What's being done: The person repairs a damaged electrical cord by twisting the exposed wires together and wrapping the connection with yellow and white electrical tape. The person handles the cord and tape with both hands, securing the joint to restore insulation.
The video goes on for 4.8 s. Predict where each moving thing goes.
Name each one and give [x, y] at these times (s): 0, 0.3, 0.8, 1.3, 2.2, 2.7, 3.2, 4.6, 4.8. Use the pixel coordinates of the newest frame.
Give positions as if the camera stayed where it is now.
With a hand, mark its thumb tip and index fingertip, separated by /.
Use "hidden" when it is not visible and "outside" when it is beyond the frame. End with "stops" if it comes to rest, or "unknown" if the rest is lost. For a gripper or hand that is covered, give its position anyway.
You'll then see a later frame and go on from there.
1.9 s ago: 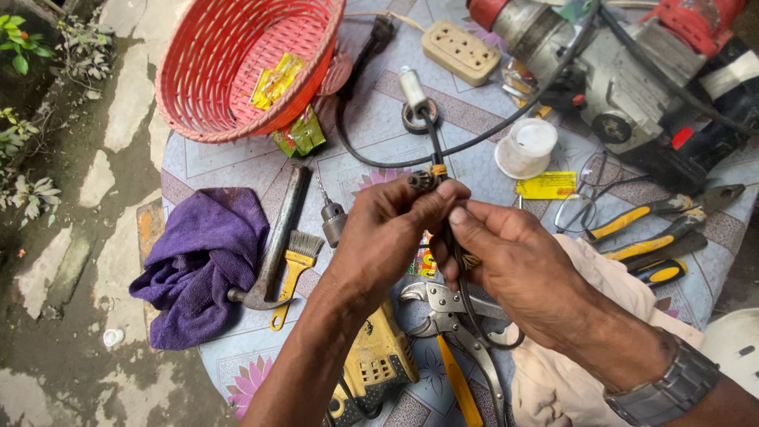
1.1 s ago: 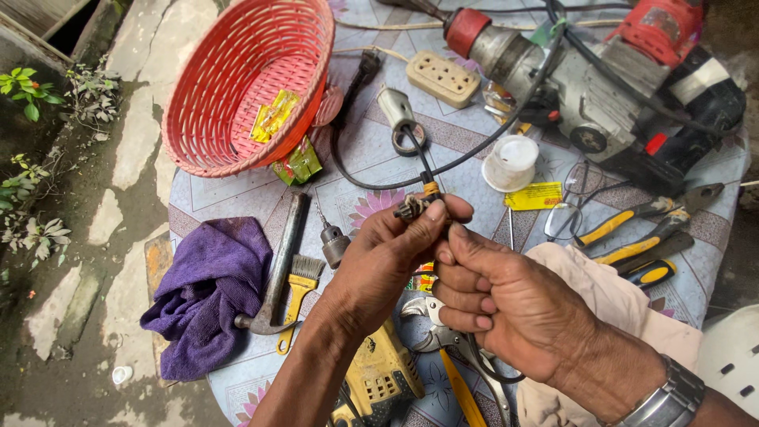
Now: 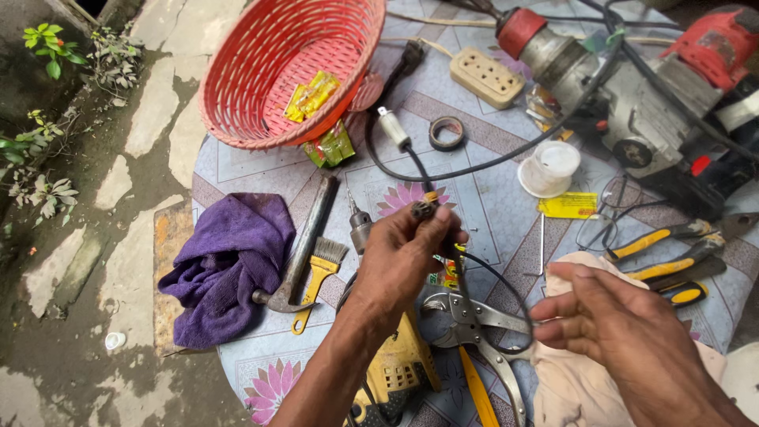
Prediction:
black power cord with white plug: [433, 199] [442, 190] [393, 206] [386, 220] [429, 186] [447, 194] [460, 205] [482, 287] [453, 278]
roll of white tape: hidden hidden hidden hidden [571, 151] [571, 151] [589, 160] [517, 167] [509, 167]
left hand: [445, 210]/[456, 228] [456, 198]/[471, 215] [404, 215]/[426, 232] [396, 231]/[423, 230] [446, 203]/[460, 209] [458, 199]/[469, 212] [461, 211]/[469, 215] [505, 206]/[509, 193] [499, 191]/[506, 191]
right hand: [583, 274]/[553, 278] [481, 240]/[449, 259] [420, 246]/[405, 266] [422, 252]/[413, 276] [453, 210]/[448, 236] [584, 178]/[607, 174] [571, 170]/[600, 165] [545, 143]/[518, 144] [534, 160]/[501, 154]

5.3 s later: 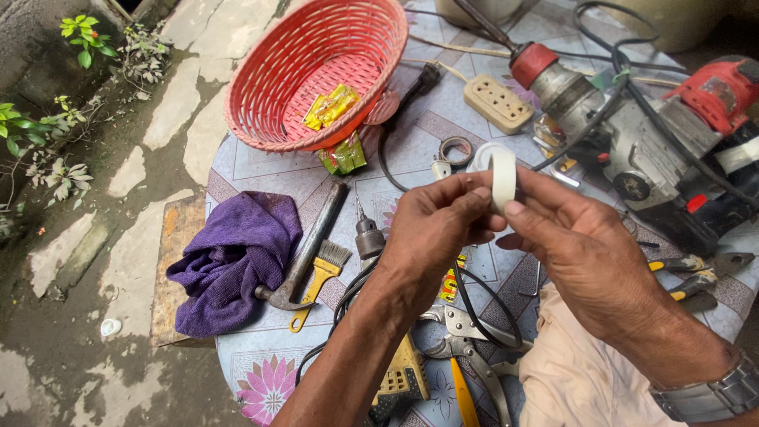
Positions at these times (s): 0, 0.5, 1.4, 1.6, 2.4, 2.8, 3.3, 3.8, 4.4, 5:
roll of white tape: [502, 180] [498, 174] [498, 205] [496, 202] [487, 197] [492, 199] [461, 231] [458, 243] [468, 211] [447, 138]
left hand: [484, 188]/[502, 185] [501, 184]/[503, 177] [489, 195]/[498, 200] [489, 193]/[504, 189] [479, 176]/[479, 199] [482, 190]/[490, 197] [464, 182]/[478, 205] [478, 169]/[488, 204] [447, 159]/[449, 183] [462, 135]/[443, 118]
right hand: [511, 210]/[491, 173] [522, 191]/[492, 168] [509, 203]/[480, 178] [507, 207]/[470, 178] [501, 203]/[466, 179] [499, 199]/[468, 183] [518, 208]/[496, 178] [501, 189]/[490, 197] [494, 138]/[504, 146] [465, 104]/[471, 112]

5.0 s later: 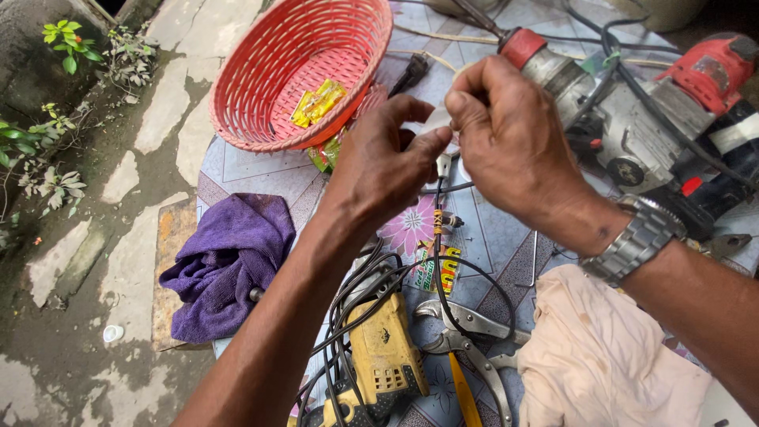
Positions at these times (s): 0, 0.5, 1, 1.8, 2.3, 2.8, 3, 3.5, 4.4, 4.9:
black power cord with white plug: [438, 225] [438, 225] [438, 224] [444, 201] [450, 196] [451, 187] [463, 178] [467, 167] [463, 167] [461, 180]
roll of white tape: [436, 130] [426, 139] [408, 165] [417, 189] [422, 177] [414, 183] [419, 181] [432, 174] [429, 159] [413, 155]
left hand: [451, 127]/[431, 110] [429, 108]/[427, 114] [413, 160]/[408, 162] [419, 185]/[415, 182] [421, 174]/[415, 171] [415, 173]/[412, 167] [423, 170]/[415, 142] [450, 183]/[444, 189] [451, 183]/[445, 187] [441, 180]/[430, 185]
right hand: [453, 95]/[460, 103] [461, 100]/[461, 107] [454, 230]/[449, 238] [455, 210]/[441, 208] [462, 193]/[443, 194] [467, 186]/[448, 191] [471, 184]/[461, 179] [477, 177]/[460, 172] [475, 173]/[462, 172] [474, 185]/[455, 188]

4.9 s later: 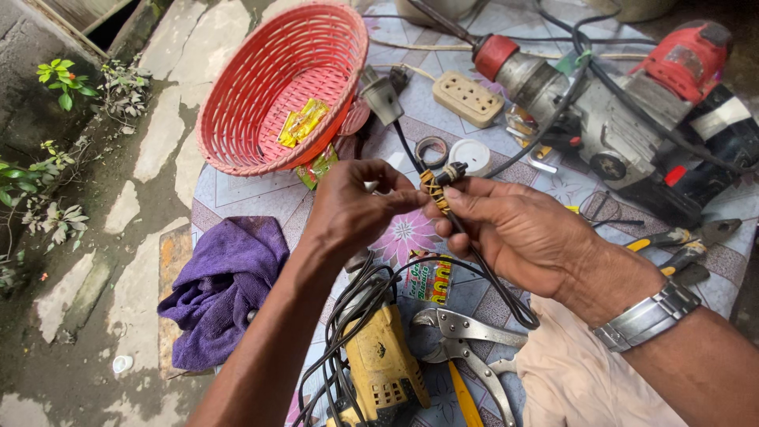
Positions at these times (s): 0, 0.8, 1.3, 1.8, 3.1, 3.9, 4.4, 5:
black power cord with white plug: [435, 192] [445, 205] [442, 206] [444, 204] [449, 211] [445, 230] [478, 183] [480, 186]
roll of white tape: [391, 170] [416, 191] [418, 190] [419, 191] [432, 165] [465, 171] [472, 135] [445, 201]
left hand: [421, 191]/[411, 197] [414, 190]/[407, 195] [417, 185]/[408, 193] [421, 184]/[411, 189] [420, 202]/[408, 200] [424, 204]/[444, 182] [407, 120]/[412, 143] [439, 162]/[449, 188]
right hand: [451, 195]/[435, 198] [448, 198]/[437, 198] [437, 184]/[432, 198] [437, 181]/[437, 197] [443, 189]/[435, 209] [453, 210]/[431, 210] [464, 188]/[464, 182] [469, 201]/[471, 178]

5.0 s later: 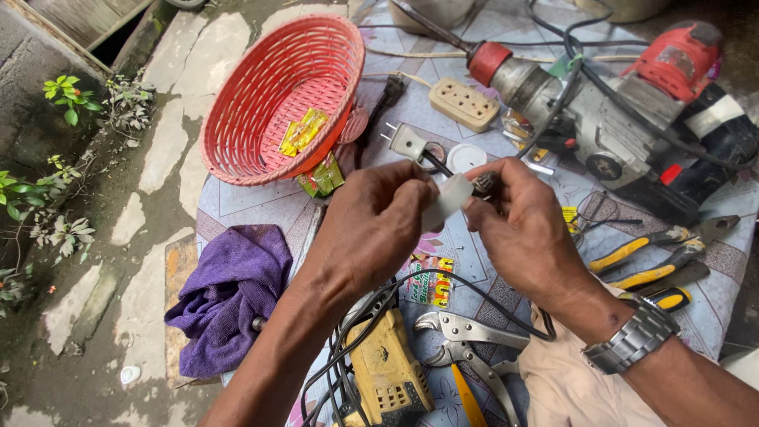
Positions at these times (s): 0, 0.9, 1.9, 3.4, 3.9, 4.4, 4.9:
black power cord with white plug: [477, 190] [485, 175] [474, 177] [480, 181] [480, 170] [469, 177] [467, 185]
roll of white tape: [441, 205] [465, 174] [455, 160] [488, 147] [445, 189] [448, 176] [442, 177]
left hand: [434, 169]/[445, 193] [463, 169]/[453, 189] [446, 175]/[450, 177] [473, 99]/[451, 141] [426, 171]/[434, 200] [452, 169]/[449, 198] [441, 181]/[447, 197]
right hand: [466, 205]/[468, 183] [479, 174]/[483, 168] [481, 173]/[465, 201] [483, 200]/[470, 190] [483, 181]/[465, 158] [472, 177]/[462, 186] [475, 187]/[482, 194]

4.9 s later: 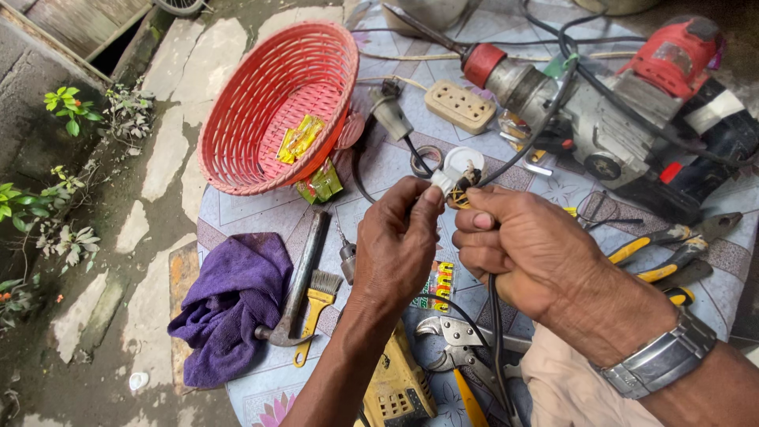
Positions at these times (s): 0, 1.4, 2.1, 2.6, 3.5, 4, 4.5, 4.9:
black power cord with white plug: [461, 193] [461, 199] [463, 196] [444, 218] [461, 215] [467, 163] [458, 166] [443, 202]
roll of white tape: [436, 186] [426, 209] [435, 190] [461, 169] [443, 178] [425, 203] [482, 147] [514, 164]
left hand: [435, 190]/[442, 206] [435, 197]/[438, 216] [431, 190]/[432, 210] [420, 197]/[432, 183] [423, 150]/[444, 182] [402, 179]/[419, 203] [432, 177]/[449, 196] [434, 197]/[448, 195]
right hand: [470, 195]/[476, 202] [470, 198]/[454, 202] [476, 200]/[498, 207] [460, 219]/[459, 233] [463, 226]/[460, 258] [489, 176]/[477, 203] [493, 170]/[488, 213] [478, 203]/[466, 248]

